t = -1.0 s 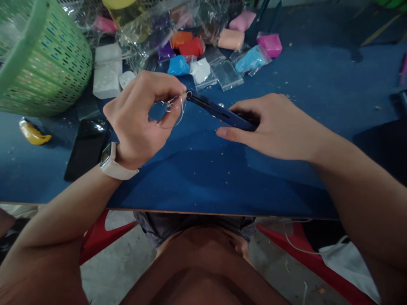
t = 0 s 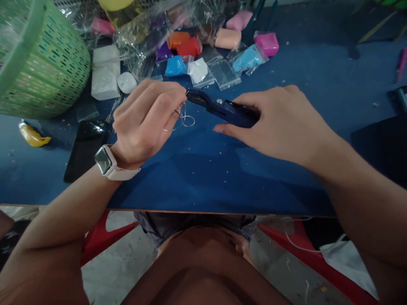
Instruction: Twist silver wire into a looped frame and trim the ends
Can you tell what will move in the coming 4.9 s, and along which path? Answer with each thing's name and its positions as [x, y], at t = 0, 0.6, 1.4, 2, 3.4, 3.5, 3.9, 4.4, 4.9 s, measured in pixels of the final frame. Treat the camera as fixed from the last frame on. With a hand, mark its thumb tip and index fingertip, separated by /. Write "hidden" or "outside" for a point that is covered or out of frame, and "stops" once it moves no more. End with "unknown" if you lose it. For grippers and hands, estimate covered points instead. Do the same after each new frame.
silver wire looped frame: [180, 114] [179, 115] [179, 112] [165, 94] [166, 98] [166, 98] [169, 103] [167, 99] [175, 103]
dark blue cutting pliers: [224, 108] [223, 107] [224, 102] [226, 100] [222, 108] [222, 108] [221, 108] [221, 108] [228, 94]
left hand: [175, 104]/[190, 101] [176, 105]/[189, 103] [180, 101]/[182, 101] [177, 96]/[177, 87] [188, 90]/[179, 93] [189, 90]/[180, 94] [188, 96]/[180, 98] [187, 99]/[181, 97] [197, 108]/[182, 101]
right hand: [211, 126]/[238, 128] [207, 125]/[233, 125] [211, 120]/[228, 108] [217, 118]/[229, 107] [209, 129]/[236, 118] [209, 129]/[234, 119] [209, 127]/[233, 121] [209, 129]/[235, 115] [209, 117]/[230, 105]

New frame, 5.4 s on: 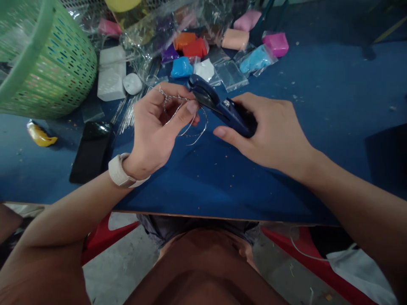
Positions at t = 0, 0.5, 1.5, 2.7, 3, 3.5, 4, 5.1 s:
silver wire looped frame: [181, 106] [175, 110] [174, 109] [165, 100] [164, 100] [157, 94] [150, 97] [155, 103]
left hand: [201, 109]/[188, 103] [201, 113]/[189, 108] [199, 100]/[187, 104] [189, 94]/[176, 90] [191, 86]/[175, 92] [185, 80]/[171, 89] [183, 92]/[170, 83] [192, 95]/[168, 90]
right hand: [210, 129]/[223, 116] [208, 134]/[217, 112] [209, 143]/[219, 120] [214, 129]/[228, 101] [214, 129]/[227, 104] [216, 128]/[233, 109] [217, 128]/[227, 114] [212, 127]/[226, 120]

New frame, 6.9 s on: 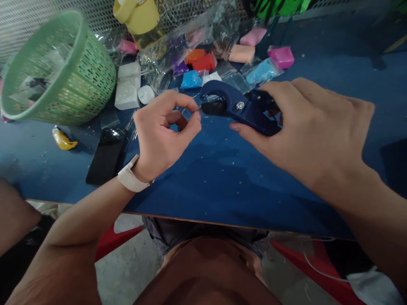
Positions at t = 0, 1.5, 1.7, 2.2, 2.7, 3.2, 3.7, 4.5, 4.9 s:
silver wire looped frame: [188, 111] [189, 108] [190, 109] [189, 113] [189, 113] [190, 114] [192, 106] [195, 118] [193, 127]
dark blue cutting pliers: [242, 107] [239, 112] [239, 112] [239, 112] [239, 113] [240, 113] [237, 116] stops
left hand: [205, 108]/[199, 115] [207, 114]/[196, 119] [206, 113]/[195, 119] [202, 114]/[197, 120] [200, 112]/[197, 120] [195, 115]/[198, 124] [195, 117]/[199, 125] [199, 120]/[197, 117] [198, 122]/[200, 115]
right hand: [233, 123]/[254, 99] [232, 130]/[253, 103] [231, 129]/[253, 105] [233, 128]/[256, 102] [233, 126]/[256, 102] [230, 129]/[262, 102] [230, 130]/[263, 110] [229, 129]/[260, 121] [229, 132]/[260, 123]

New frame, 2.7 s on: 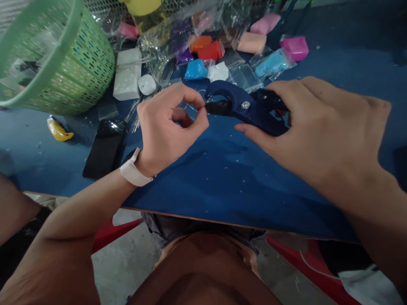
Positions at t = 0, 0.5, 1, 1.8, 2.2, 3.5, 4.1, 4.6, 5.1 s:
silver wire looped frame: [193, 105] [195, 105] [197, 97] [199, 111] [197, 121] [196, 108] [195, 108] [194, 107] [205, 102]
dark blue cutting pliers: [247, 107] [247, 107] [244, 111] [244, 112] [243, 113] [234, 114] [225, 125] [251, 104] [285, 90]
left hand: [206, 104]/[201, 113] [200, 108]/[202, 117] [199, 110]/[204, 119] [203, 114]/[201, 110] [202, 116]/[205, 108] [199, 111]/[200, 107] [192, 110]/[199, 103] [197, 107]/[201, 105] [221, 99]/[203, 90]
right hand: [240, 121]/[266, 96] [236, 124]/[272, 95] [237, 125]/[273, 105] [236, 124]/[268, 116] [235, 127]/[268, 119] [254, 121]/[248, 120] [236, 142]/[238, 136] [262, 142]/[267, 139] [309, 88]/[309, 69]

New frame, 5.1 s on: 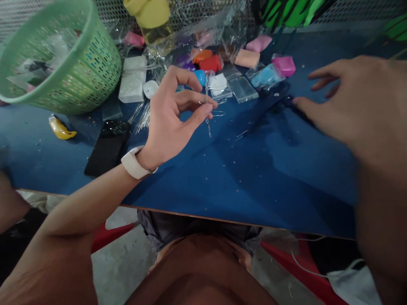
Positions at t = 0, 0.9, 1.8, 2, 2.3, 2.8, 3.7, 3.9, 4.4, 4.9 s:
silver wire looped frame: [209, 108] [234, 136] [231, 131] [229, 150] [230, 152] [225, 154] [224, 157] stops
left hand: [223, 106]/[207, 98] [236, 125]/[226, 128] [238, 136]/[225, 125] [241, 142]/[226, 127] [238, 143]/[227, 130] [226, 140]/[227, 131] [225, 142]/[228, 135] [228, 143]/[230, 135] stops
right hand: [296, 101]/[296, 84] [242, 113]/[246, 126] [237, 134]/[234, 128] [229, 142]/[227, 141] [229, 141]/[225, 143] [230, 141]/[227, 145] [232, 139]/[228, 148] [233, 139]/[230, 148] [230, 139]/[229, 148] [230, 138]/[227, 148]

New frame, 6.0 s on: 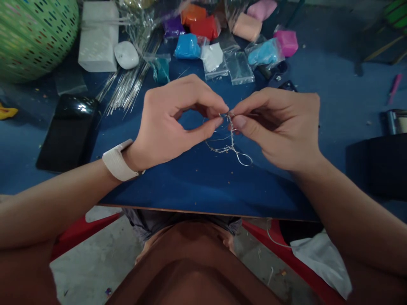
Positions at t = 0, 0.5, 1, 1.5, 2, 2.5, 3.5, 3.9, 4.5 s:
silver wire looped frame: [230, 138] [232, 141] [233, 137] [231, 123] [232, 119] [231, 120] [233, 113] [228, 115] [225, 120]
left hand: [223, 115]/[230, 117] [225, 117]/[226, 122] [227, 130]/[215, 126] [225, 125]/[220, 125] [223, 115]/[227, 123] [228, 118]/[225, 123] [229, 126]/[223, 126] [227, 120]/[221, 120] [220, 120]/[222, 124]
right hand: [227, 123]/[227, 121] [226, 127]/[227, 129] [226, 145]/[227, 133] [224, 147]/[230, 135] [223, 143]/[231, 133] [222, 138]/[231, 131] [222, 129]/[232, 128] [221, 131]/[228, 129] [221, 131]/[225, 134]

